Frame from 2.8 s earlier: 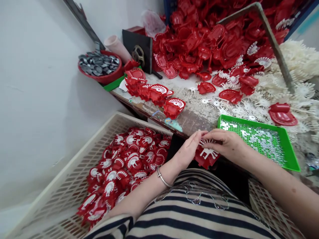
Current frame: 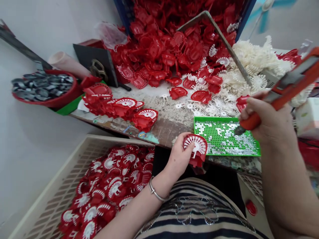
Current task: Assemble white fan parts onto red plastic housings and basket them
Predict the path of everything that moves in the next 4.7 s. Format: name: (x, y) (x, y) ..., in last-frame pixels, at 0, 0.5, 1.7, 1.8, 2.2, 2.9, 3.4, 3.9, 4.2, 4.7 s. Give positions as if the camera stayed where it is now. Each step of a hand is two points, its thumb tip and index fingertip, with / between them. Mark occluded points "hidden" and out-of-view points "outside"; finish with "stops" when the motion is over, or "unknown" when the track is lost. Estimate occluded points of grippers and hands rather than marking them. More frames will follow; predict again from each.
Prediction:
orange electric screwdriver: (282, 92) (243, 84) (248, 85) (248, 86) (201, 115) (182, 123) (181, 125) (180, 125) (175, 128) (177, 127)
right hand: (245, 101)/(253, 100) (224, 95)/(230, 98) (228, 97)/(235, 98) (230, 95)/(237, 97) (210, 109)/(218, 113) (192, 116)/(202, 118) stops

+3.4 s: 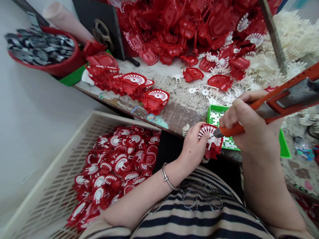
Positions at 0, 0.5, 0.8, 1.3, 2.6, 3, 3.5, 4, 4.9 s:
orange electric screwdriver: (274, 103) (272, 103) (270, 105) (269, 104) (262, 105) (260, 106) (258, 105) (257, 105) outside
left hand: (207, 133)/(209, 125) (207, 133)/(208, 125) (207, 133)/(207, 125) (207, 133)/(208, 125) (207, 133)/(209, 125) (206, 132)/(209, 125) (206, 132)/(209, 125) (207, 132)/(209, 125) (201, 131)/(200, 122)
right hand: (230, 100)/(241, 105) (230, 99)/(238, 104) (231, 100)/(240, 105) (231, 101)/(239, 104) (229, 101)/(238, 103) (227, 101)/(236, 104) (227, 101)/(236, 104) (227, 101)/(235, 105) (284, 101)/(292, 110)

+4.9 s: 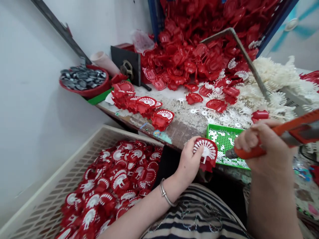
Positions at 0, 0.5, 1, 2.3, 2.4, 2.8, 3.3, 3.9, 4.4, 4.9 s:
red plastic housing: (206, 154) (129, 173) hidden hidden hidden hidden hidden hidden hidden hidden
white plastic fan part: (205, 147) (131, 170) hidden hidden hidden hidden hidden hidden hidden hidden
white spoked wheel with legs: (206, 152) (131, 174) hidden hidden hidden hidden hidden hidden hidden hidden
orange electric screwdriver: (284, 135) outside outside outside stops
red plastic housing: (260, 116) (260, 116) (260, 116) (193, 151) (192, 151) (190, 153) (196, 153) stops
white plastic fan part: hidden hidden hidden hidden hidden hidden (233, 118) (234, 121) (242, 126) (240, 132)
left hand: (201, 147)/(200, 138) (131, 166)/(122, 165) (173, 169)/(173, 163) (198, 148)/(197, 148) (196, 146)/(195, 146) (191, 145)/(187, 137) (190, 143)/(192, 138) (192, 147)/(193, 141) (195, 147)/(195, 142) (195, 147)/(195, 142)
right hand: (251, 125)/(258, 131) (317, 136)/outside (304, 148)/outside (236, 112)/(235, 115) (237, 108)/(240, 110) (235, 111)/(242, 110) (227, 123)/(232, 111) (226, 126)/(235, 113) (232, 130)/(244, 120) (245, 138)/(249, 135)

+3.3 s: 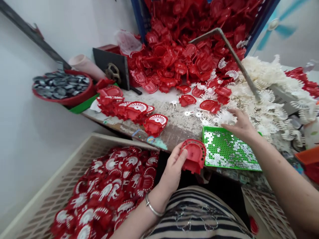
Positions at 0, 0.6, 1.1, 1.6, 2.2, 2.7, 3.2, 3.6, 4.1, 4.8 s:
red plastic housing: (193, 156) (192, 156) (193, 157) (193, 156) (187, 157) (186, 157) (183, 157) (185, 158) (199, 163) (202, 164)
white plastic fan part: (227, 118) (228, 121) (235, 125) (234, 131) stops
white plastic fan part: hidden hidden hidden hidden hidden hidden hidden (217, 91) (205, 146) (203, 163)
left hand: (185, 150)/(187, 143) (188, 154)/(189, 146) (190, 154)/(191, 147) (191, 153)/(191, 147) (183, 150)/(183, 143) (180, 147)/(180, 141) (174, 152)/(173, 143) (178, 156)/(176, 146) (197, 169)/(196, 154) (200, 174)/(200, 157)
right hand: (221, 124)/(225, 111) (221, 127)/(228, 114) (227, 131)/(237, 120) (239, 138)/(242, 134) (226, 105)/(231, 101) (225, 97)/(226, 92) (205, 91)/(209, 91) (211, 95)/(215, 92) (201, 152)/(202, 144) (202, 165)/(200, 157)

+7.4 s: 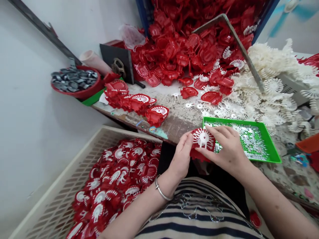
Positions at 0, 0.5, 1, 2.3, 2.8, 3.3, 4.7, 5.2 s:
orange electric screwdriver: (308, 144) (308, 144) (308, 144) outside outside outside (284, 106) (282, 105)
red plastic housing: (202, 144) (200, 148) (200, 150) (205, 148) (208, 150) stops
white plastic fan part: (201, 135) (199, 141) (199, 143) (205, 141) (209, 144) stops
white spoked wheel with legs: (203, 139) (200, 147) (200, 150) (206, 146) stops
left hand: (192, 134)/(197, 132) (199, 141)/(195, 136) (200, 143)/(194, 138) (202, 141)/(201, 137) (202, 142)/(211, 137) stops
right hand: (200, 146)/(204, 127) (197, 153)/(200, 135) (199, 156)/(201, 138) (303, 134)/outside unknown

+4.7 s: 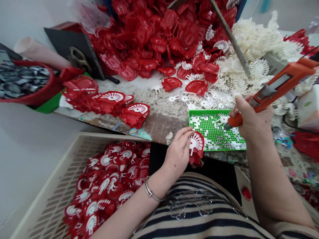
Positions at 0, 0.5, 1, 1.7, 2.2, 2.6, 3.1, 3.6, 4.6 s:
orange electric screwdriver: (272, 91) (269, 89) (268, 90) (255, 96) hidden hidden hidden hidden hidden
right hand: (235, 98)/(244, 102) (235, 97)/(244, 101) (236, 91)/(246, 98) (224, 95)/(236, 101) (205, 99)/(221, 109) (191, 108)/(209, 114) (189, 108)/(205, 116) (190, 108)/(204, 116) (193, 109)/(204, 115)

